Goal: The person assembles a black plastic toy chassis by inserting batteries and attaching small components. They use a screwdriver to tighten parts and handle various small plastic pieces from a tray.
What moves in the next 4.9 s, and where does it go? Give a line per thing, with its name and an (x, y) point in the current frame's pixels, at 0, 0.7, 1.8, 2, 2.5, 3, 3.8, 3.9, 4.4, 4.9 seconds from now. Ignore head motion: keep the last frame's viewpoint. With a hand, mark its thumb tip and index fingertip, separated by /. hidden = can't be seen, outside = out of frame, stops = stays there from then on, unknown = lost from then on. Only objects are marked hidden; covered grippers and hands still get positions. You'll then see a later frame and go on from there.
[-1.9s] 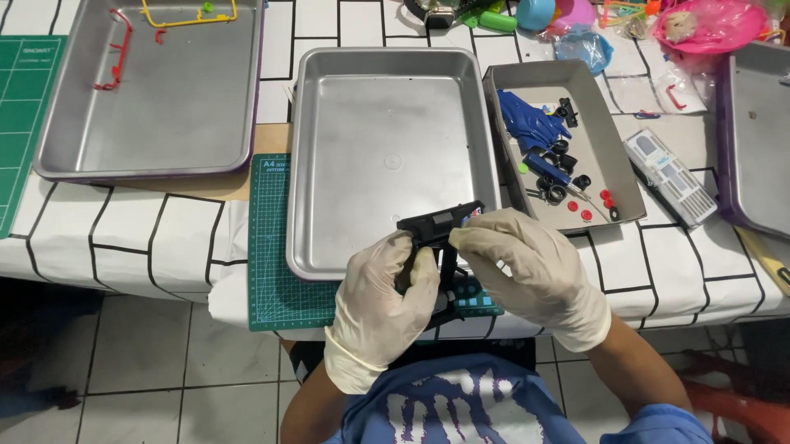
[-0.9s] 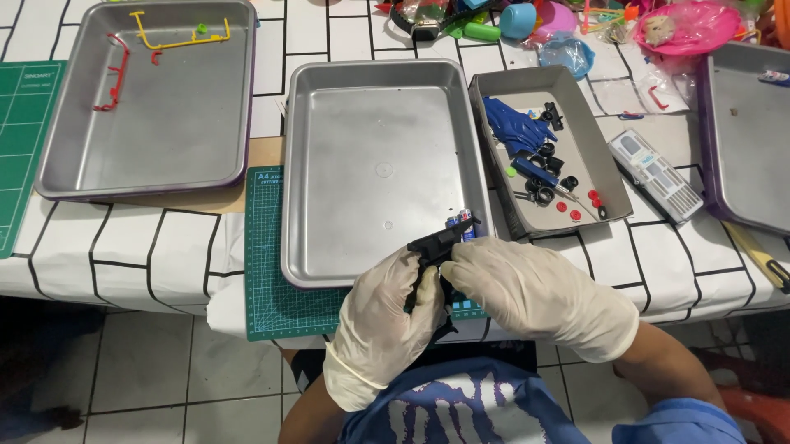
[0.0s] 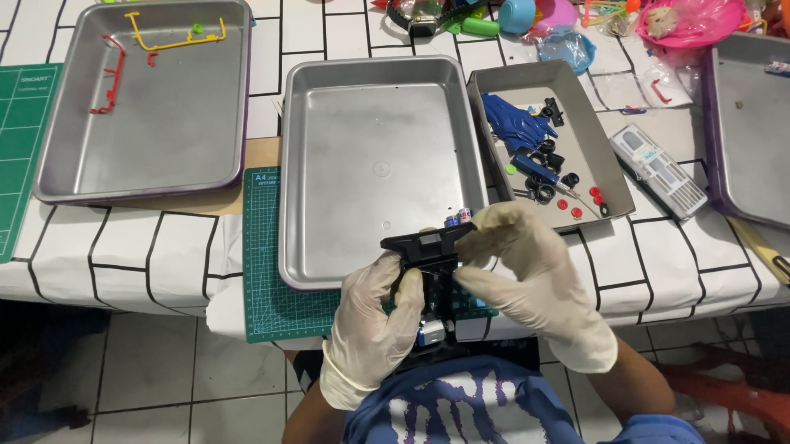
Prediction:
black toy car chassis: (437, 286) (442, 273) (374, 246) (382, 242) (358, 239) (351, 239) (366, 235) (383, 223) (382, 217) (374, 221)
left hand: (416, 270)/(427, 288) (435, 277)/(437, 234) (330, 225)/(345, 239) (339, 225)/(345, 248) (320, 222)/(343, 215) (314, 231)/(327, 215) (334, 227)/(340, 217) (351, 215)/(349, 218) (357, 211)/(322, 244) (349, 214)/(335, 248)
right hand: (463, 272)/(481, 222) (443, 276)/(449, 227) (578, 182)/(565, 155) (562, 163)/(553, 155) (575, 178)/(557, 152) (575, 162)/(554, 138) (533, 189)/(516, 159) (532, 181)/(508, 149) (530, 191)/(505, 167) (521, 180)/(513, 179)

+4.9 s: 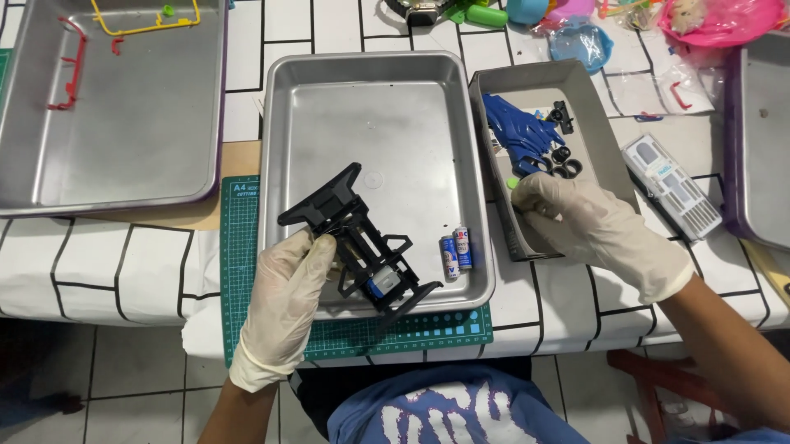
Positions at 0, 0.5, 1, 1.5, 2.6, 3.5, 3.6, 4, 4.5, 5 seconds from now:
black toy car chassis: (359, 250) (327, 232) (321, 234) (338, 223) (364, 228) stops
black wheel hub: hidden (535, 187) (535, 187) (535, 187) (535, 187) (555, 177) (570, 181) (510, 388) outside outside
black rubber tire: hidden hidden (555, 186) (555, 186) (555, 186) (624, 182) (641, 198) (567, 385) outside (447, 439)
left hand: (331, 239)/(317, 277) (290, 230)/(265, 271) (283, 230)/(302, 223) (310, 210)/(293, 235) (341, 262)/(329, 216) (552, 198)/(569, 182) (574, 202)/(599, 176) (525, 434)/(532, 382) outside outside
right hand: (523, 202)/(515, 199) (590, 169)/(576, 146) (587, 182)/(571, 155) (560, 209)/(542, 181) (586, 209)/(562, 174) (609, 202)/(614, 161) (621, 211)/(636, 175) (557, 395)/(584, 372) outside/(485, 443) outside/(450, 415)

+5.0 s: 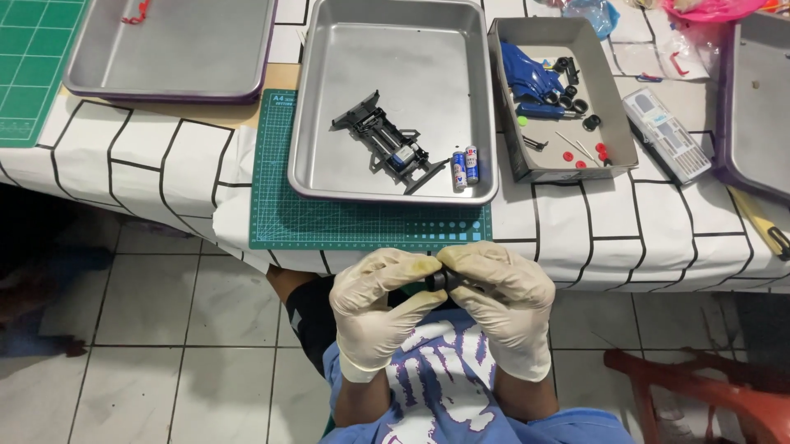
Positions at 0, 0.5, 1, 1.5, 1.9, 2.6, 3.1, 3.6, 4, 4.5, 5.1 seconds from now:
black wheel hub: (434, 281) (442, 275) (439, 280) (444, 278) (453, 274) (463, 270) (455, 255) (463, 287) (466, 297) (466, 305) (469, 255)
black rubber tire: (451, 279) (453, 274) (453, 279) (454, 278) (457, 274) (466, 270) (454, 255) (462, 287) (466, 297) (466, 305) (469, 255)
left hand: (455, 285)/(431, 261) (450, 278)/(433, 260) (451, 298)/(432, 263) (455, 286)/(440, 257) (458, 274)/(450, 255) (471, 271)/(458, 262) (467, 257)/(446, 240) (465, 291)/(452, 270) (474, 304)/(457, 280) (472, 311)/(454, 294) (475, 265)/(456, 239)
right hand: (441, 292)/(455, 261) (438, 291)/(453, 261) (448, 290)/(456, 263) (441, 284)/(453, 257) (446, 281)/(467, 250) (456, 274)/(480, 263) (463, 263)/(469, 247) (454, 295)/(463, 266) (463, 305)/(469, 279) (459, 307)/(467, 292) (476, 249)/(481, 238)

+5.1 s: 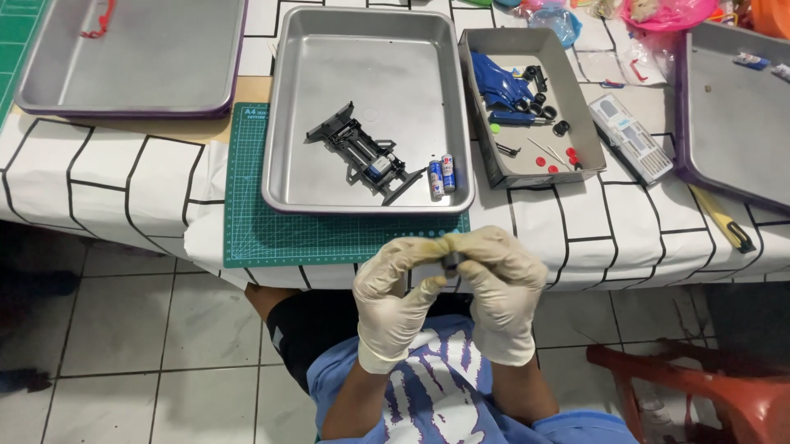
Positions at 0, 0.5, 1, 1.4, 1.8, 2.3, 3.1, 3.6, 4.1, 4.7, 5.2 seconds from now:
black wheel hub: (451, 261) (515, 130) stops
black rubber tire: (451, 261) (515, 130) stops
black toy wheel with tire: hidden hidden hidden (544, 110) (554, 149) (445, 280) (414, 290) (419, 295) (420, 282) (423, 302) (426, 313)
left hand: (455, 274)/(437, 249) (441, 255)/(428, 215) (424, 256)/(419, 225) (394, 260)/(389, 230) (414, 261)/(413, 243) (417, 283)/(406, 252) (416, 302)/(396, 272) (418, 310)/(397, 288) (421, 291)/(406, 262) (427, 309)/(410, 286) (429, 323)/(412, 309)
right hand: (456, 257)/(461, 245) (577, 142)/(552, 121) (557, 106)/(554, 94) (544, 117)/(546, 112) (545, 163)/(546, 137) (418, 276)/(436, 256) (421, 297)/(427, 276) (417, 298)/(429, 287) (414, 284)/(432, 272) (429, 314)/(426, 278) (427, 324)/(420, 292)

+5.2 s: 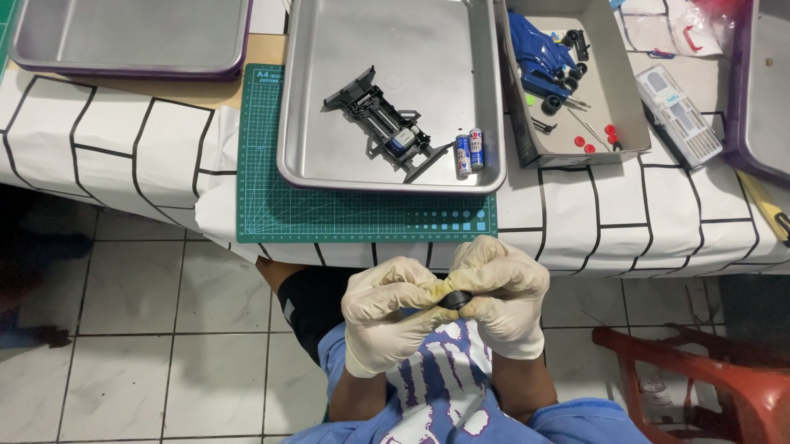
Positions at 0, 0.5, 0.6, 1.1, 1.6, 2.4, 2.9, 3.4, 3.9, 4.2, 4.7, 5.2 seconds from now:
black toy wheel with tire: (454, 300) (443, 268) (435, 250) (559, 170) (562, 115) stops
black toy wheel with tire: hidden hidden hidden hidden hidden hidden (594, 55) (603, 47) (534, 186) (444, 255) (431, 248) (445, 253)
blue toy car body shell: (538, 47) (538, 47) (538, 47) (538, 47) (538, 47) (543, 32) stops
left hand: (460, 312)/(442, 296) (449, 277)/(433, 265) (443, 259)/(429, 242) (429, 253)/(416, 214) (420, 251)/(416, 214) (413, 257)/(414, 222) (409, 259)/(412, 224) (411, 254)/(413, 222) (449, 252)/(450, 226) (435, 252)/(427, 240) (421, 245)/(414, 238) (458, 275)/(434, 249)
right hand: (462, 314)/(454, 279) (452, 274)/(452, 249) (445, 261)/(452, 234) (548, 182)/(557, 147) (577, 118)/(565, 101) (580, 83)/(570, 77) (609, 70)/(601, 79) (609, 43)/(606, 42) (542, 182)/(548, 170) (450, 251)/(449, 236) (430, 241)/(445, 232) (457, 249)/(466, 246)

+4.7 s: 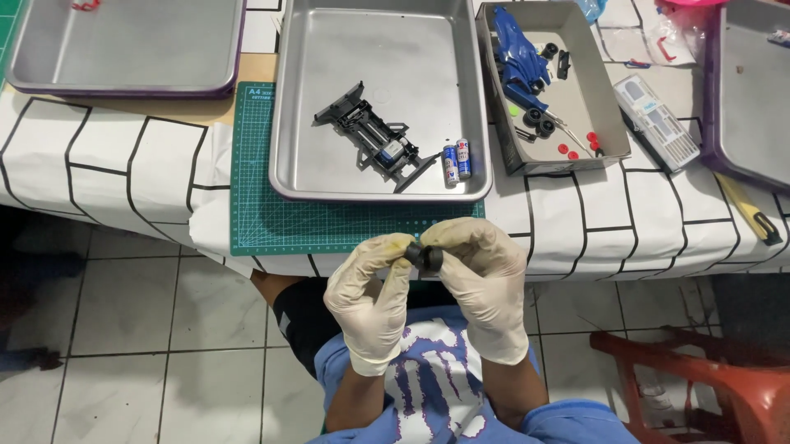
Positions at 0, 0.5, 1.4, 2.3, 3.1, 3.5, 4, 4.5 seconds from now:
black toy wheel with tire: (425, 257) (439, 261) (433, 300) (545, 180) hidden hidden (568, 116) (568, 116)
black toy wheel with tire: (549, 51) (549, 51) (549, 51) (549, 51) (549, 51) (553, 50) (557, 48) (566, 49)
left hand: (414, 254)/(407, 248) (451, 282)/(427, 257) (436, 311)/(423, 288) (466, 285)/(440, 225) (451, 273)/(443, 234) (449, 273)/(443, 232) (441, 271)/(436, 232) (429, 271)/(423, 233)
right hand: (423, 250)/(437, 241) (449, 257)/(457, 253) (446, 305)/(440, 273) (557, 186)/(557, 164) (560, 105)/(552, 109) (561, 111)/(559, 61) (558, 55)/(550, 48) (568, 66)/(565, 50)

